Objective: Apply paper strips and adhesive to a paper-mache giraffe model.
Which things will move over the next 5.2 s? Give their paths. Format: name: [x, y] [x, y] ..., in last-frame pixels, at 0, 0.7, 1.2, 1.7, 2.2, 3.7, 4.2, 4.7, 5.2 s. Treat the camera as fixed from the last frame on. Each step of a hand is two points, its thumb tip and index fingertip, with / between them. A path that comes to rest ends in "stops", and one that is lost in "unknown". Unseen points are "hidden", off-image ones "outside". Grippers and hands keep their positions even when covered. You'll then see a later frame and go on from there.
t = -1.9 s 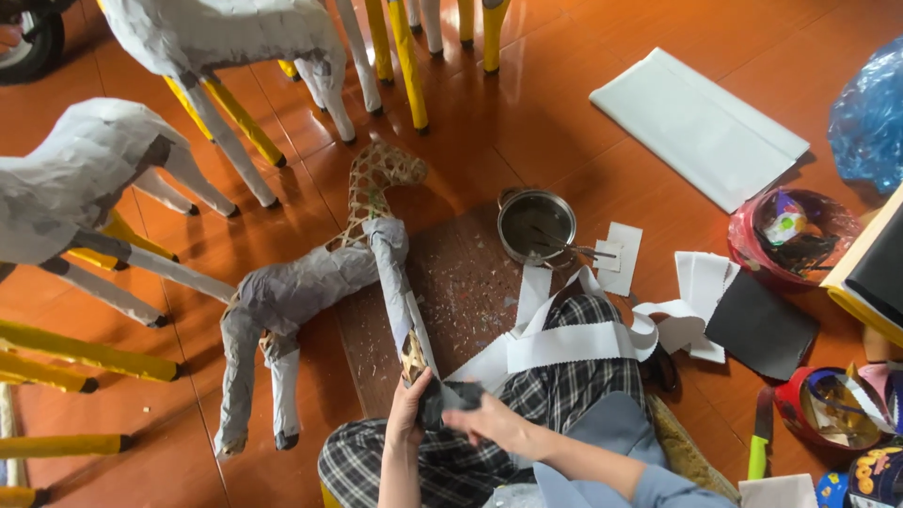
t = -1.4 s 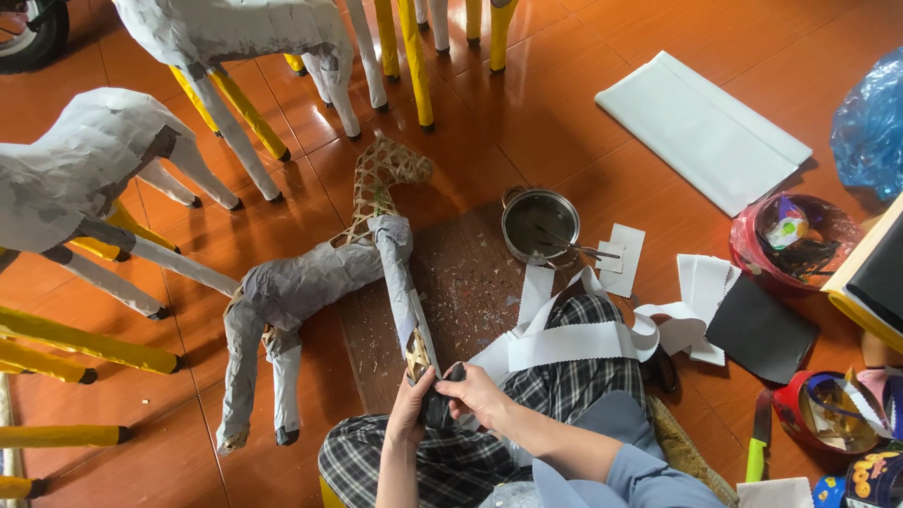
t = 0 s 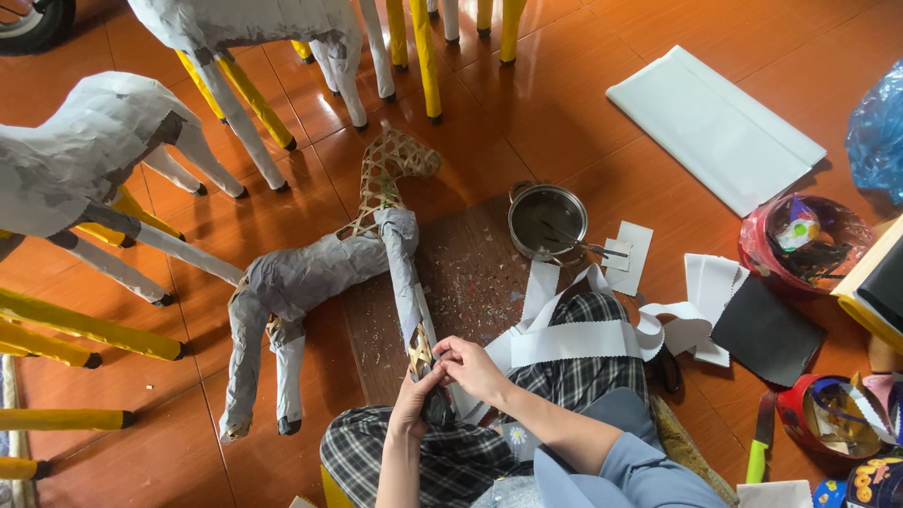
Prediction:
paper-mache giraffe model with woven head: [343, 265] [338, 260] [334, 255] [339, 256] [343, 257] [346, 255] [330, 248] stops
long white paper strip: [576, 340] [592, 334] [601, 324] [602, 292] [602, 292] [582, 335] [538, 329] [509, 337] [526, 335]
left hand: [439, 367]/[434, 354] [432, 372]/[432, 364] [433, 372]/[430, 365] [436, 372]/[433, 363] [440, 373]/[435, 363] [389, 395]/[410, 383] [407, 384]/[411, 382] [400, 383]/[410, 383] [420, 386]/[409, 363]
right hand: [440, 364]/[434, 352] [525, 342]/[526, 307] [602, 323]/[605, 315] [529, 225]/[529, 222] [509, 242]/[514, 234] [425, 405]/[409, 384] [462, 384]/[466, 413] [452, 368]/[449, 367] [450, 364]/[450, 363]

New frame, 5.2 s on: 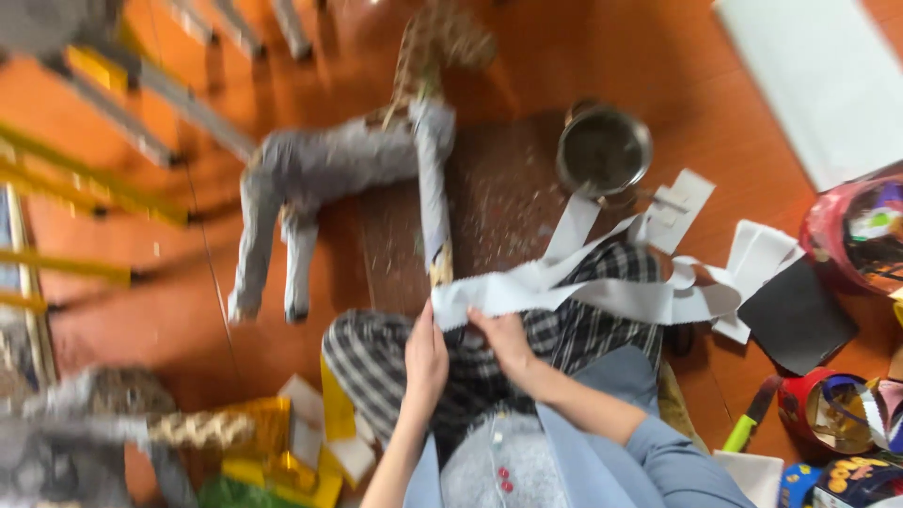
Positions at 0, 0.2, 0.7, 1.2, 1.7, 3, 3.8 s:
paper-mache giraffe model with woven head: [361, 155] [361, 157] [363, 171] [365, 170] [363, 168] [364, 181] [352, 175]
long white paper strip: [557, 294] [568, 291] [573, 298] [574, 299] [556, 280] [485, 285] [478, 216]
left hand: [438, 324]/[429, 299] [469, 329]/[422, 294] [463, 322]/[451, 310] [459, 315]/[450, 312] [459, 316]/[448, 314] [455, 334]/[407, 307] [497, 290]/[491, 247]
right hand: [471, 308]/[471, 307] [467, 307]/[464, 311] [467, 315]/[462, 314] [464, 314]/[462, 322] [642, 249]/[620, 271] [434, 315]/[429, 315] [463, 297]/[467, 289]

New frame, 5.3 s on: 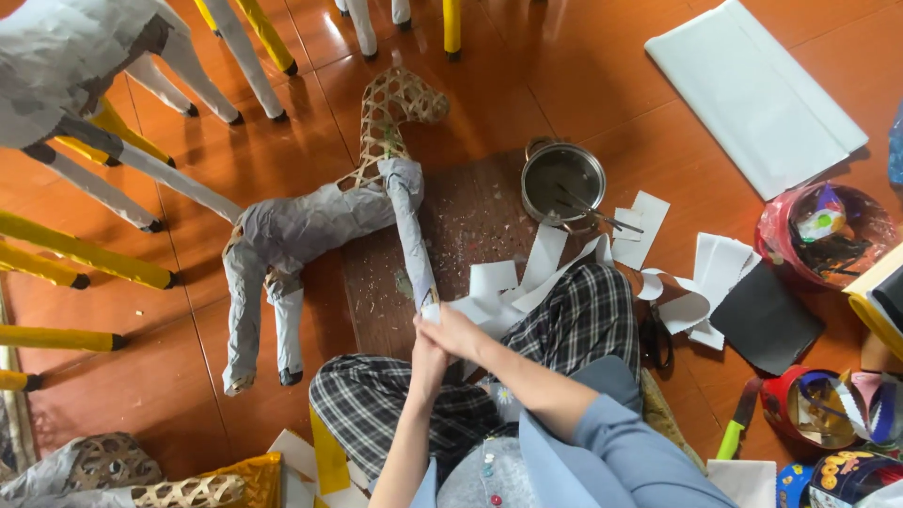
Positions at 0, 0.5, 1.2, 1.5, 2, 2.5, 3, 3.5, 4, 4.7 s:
black paper piece: hidden hidden hidden [454, 374] [449, 376] [456, 381] [452, 379] [464, 380] [462, 389] [459, 394]
long white paper strip: [477, 299] [443, 303] [444, 223] [425, 272] [464, 281] [442, 294] [442, 288] [431, 314] [433, 318] [443, 287]
left hand: [448, 323]/[444, 315] [466, 341]/[414, 318] [472, 276]/[479, 227] [423, 293]/[381, 279] [445, 306]/[407, 288] [448, 310]/[419, 294] [441, 313]/[415, 293] [462, 319]/[414, 291] [398, 240]/[354, 208] [442, 288]/[410, 276]
right hand: [417, 318]/[429, 325] [421, 317]/[419, 319] [436, 309]/[438, 293] [457, 294]/[451, 296] [517, 247]/[517, 275] [426, 272]/[422, 283] [429, 294]/[433, 301] [420, 275]/[411, 290] [423, 300]/[432, 279] [451, 286]/[450, 299]

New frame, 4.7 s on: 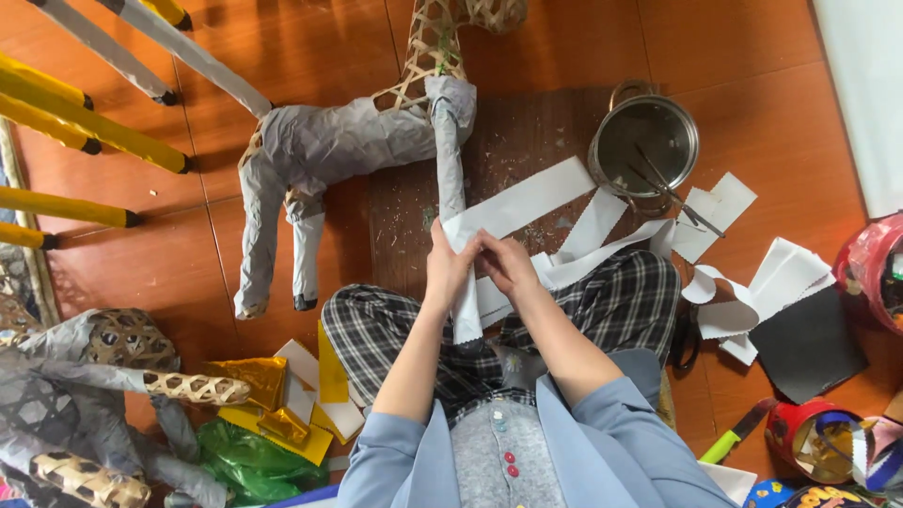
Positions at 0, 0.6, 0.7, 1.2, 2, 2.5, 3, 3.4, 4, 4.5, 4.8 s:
paper-mache giraffe model with woven head: [370, 141] [381, 144] [384, 143] [376, 142] [382, 146] [389, 134] [393, 133] [392, 140] [393, 150] [393, 149] [388, 158]
black paper piece: [470, 346] [486, 354] [482, 354] [477, 354] [468, 352] [471, 344] [476, 336] [481, 344] [473, 352] [479, 343] [481, 350]
long white paper strip: [477, 233] [468, 248] [469, 247] [465, 265] [464, 260] [467, 284] [468, 262] [472, 268] [466, 276] [473, 268] [471, 276]
thin glue brush: [680, 203] [680, 203] [680, 203] [680, 203] [680, 203] [680, 203] [680, 203] [680, 203] [678, 197] [633, 215] [591, 211]
left hand: [478, 237]/[444, 213] [491, 249]/[445, 211] [492, 250]/[444, 208] [426, 162]/[396, 122] [478, 207]/[462, 194] [469, 201]/[460, 192] [453, 196]/[435, 188] [450, 185]/[473, 194] [453, 189]/[474, 196] [454, 191]/[472, 204] [450, 189]/[477, 197]
right hand: [485, 232]/[480, 245] [460, 197]/[445, 208] [460, 198]/[447, 208] [459, 194]/[463, 184] [482, 201]/[477, 201] [457, 194]/[463, 195] [461, 181]/[457, 177] [460, 188]/[457, 179] [665, 205]/[666, 200] [619, 238]/[620, 228] [590, 230]/[579, 224]

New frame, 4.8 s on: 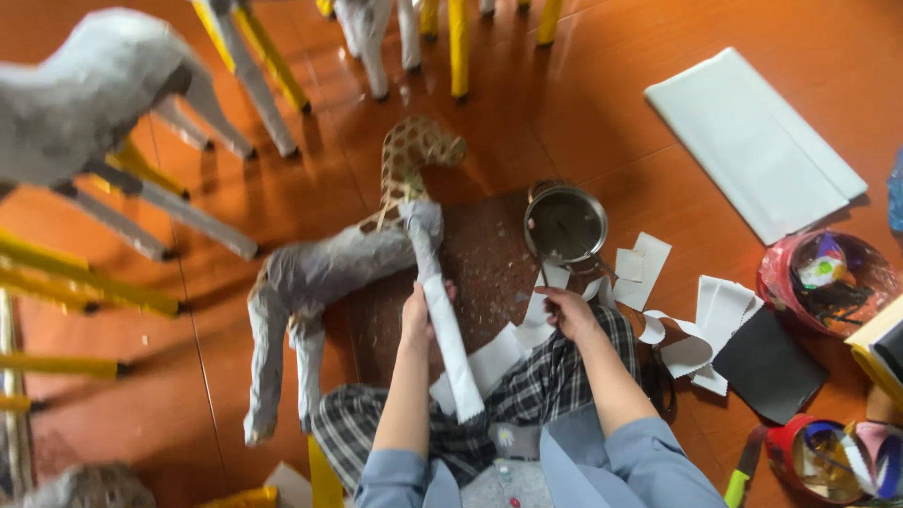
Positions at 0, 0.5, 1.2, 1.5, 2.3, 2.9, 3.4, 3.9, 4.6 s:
paper-mache giraffe model with woven head: [361, 258] [372, 253] [374, 255] [377, 251] [371, 255] [367, 251] [372, 242] [381, 249] [379, 246]
black paper piece: [474, 422] [498, 419] [502, 417] [502, 417] [498, 419] [489, 411] [494, 406] [503, 421] [493, 419]
long white paper strip: [451, 350] [469, 345] [474, 350] [475, 348] [472, 367] [468, 351] [474, 346] [477, 346] [469, 337]
thin glue brush: [542, 271] [496, 277] [439, 321] [429, 309] [544, 277] [600, 262] [615, 245] stops
left hand: [419, 275]/[444, 278] [452, 292]/[450, 277] [458, 298]/[439, 270] [458, 298]/[439, 268] [447, 295]/[434, 276] [463, 280]/[430, 265] [464, 273]/[430, 237] [455, 264]/[460, 263] [251, 384]/[234, 392]
right hand: [549, 291]/[539, 288] [503, 291]/[496, 277] [450, 320]/[450, 324] [442, 313]/[447, 314] [430, 345]/[425, 329] [618, 245]/[599, 242] [537, 281]/[526, 280] [471, 361]/[470, 353] [474, 396]/[475, 360]

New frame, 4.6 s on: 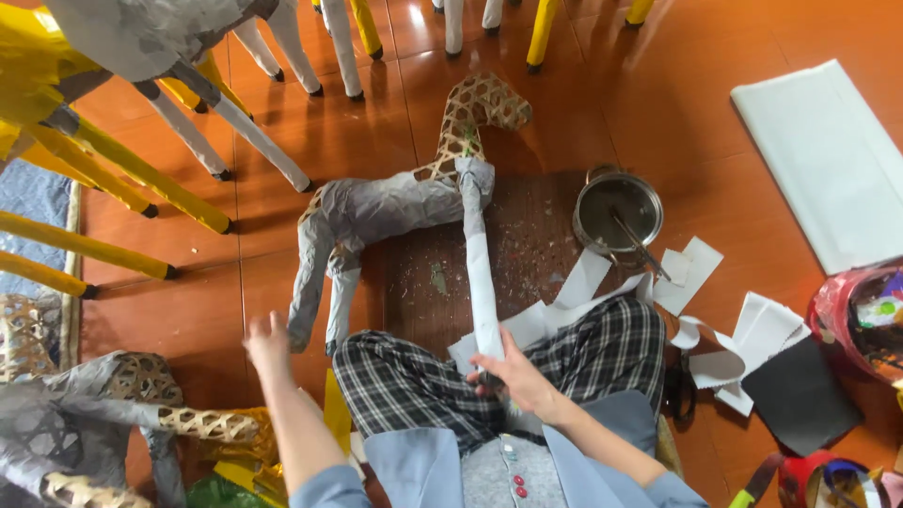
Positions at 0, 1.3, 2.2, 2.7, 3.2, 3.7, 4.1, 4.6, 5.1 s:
paper-mache giraffe model with woven head: [412, 203] [443, 163] stops
black paper piece: [492, 381] [618, 256] stops
long white paper strip: [483, 299] [574, 204] stops
black paper sheet: [800, 398] [800, 398] [800, 398] [830, 370] [825, 380] [797, 353] [525, 331] [467, 341] [455, 332]
left hand: [275, 310]/[259, 314] [484, 367]/[485, 362] [506, 374]/[502, 369] [504, 374]/[502, 366] [506, 377]/[506, 371] [524, 362]/[523, 357] [494, 344]/[510, 332] [441, 352]/[438, 336] [425, 347]/[447, 339]
right hand: [478, 356]/[486, 325] [614, 381]/[560, 365] [732, 331]/[726, 330] [761, 348]/[781, 355] [765, 365]/[770, 371] [750, 354]/[750, 360] [565, 359]/[563, 359] [491, 342]/[486, 329] [478, 329]/[476, 324]

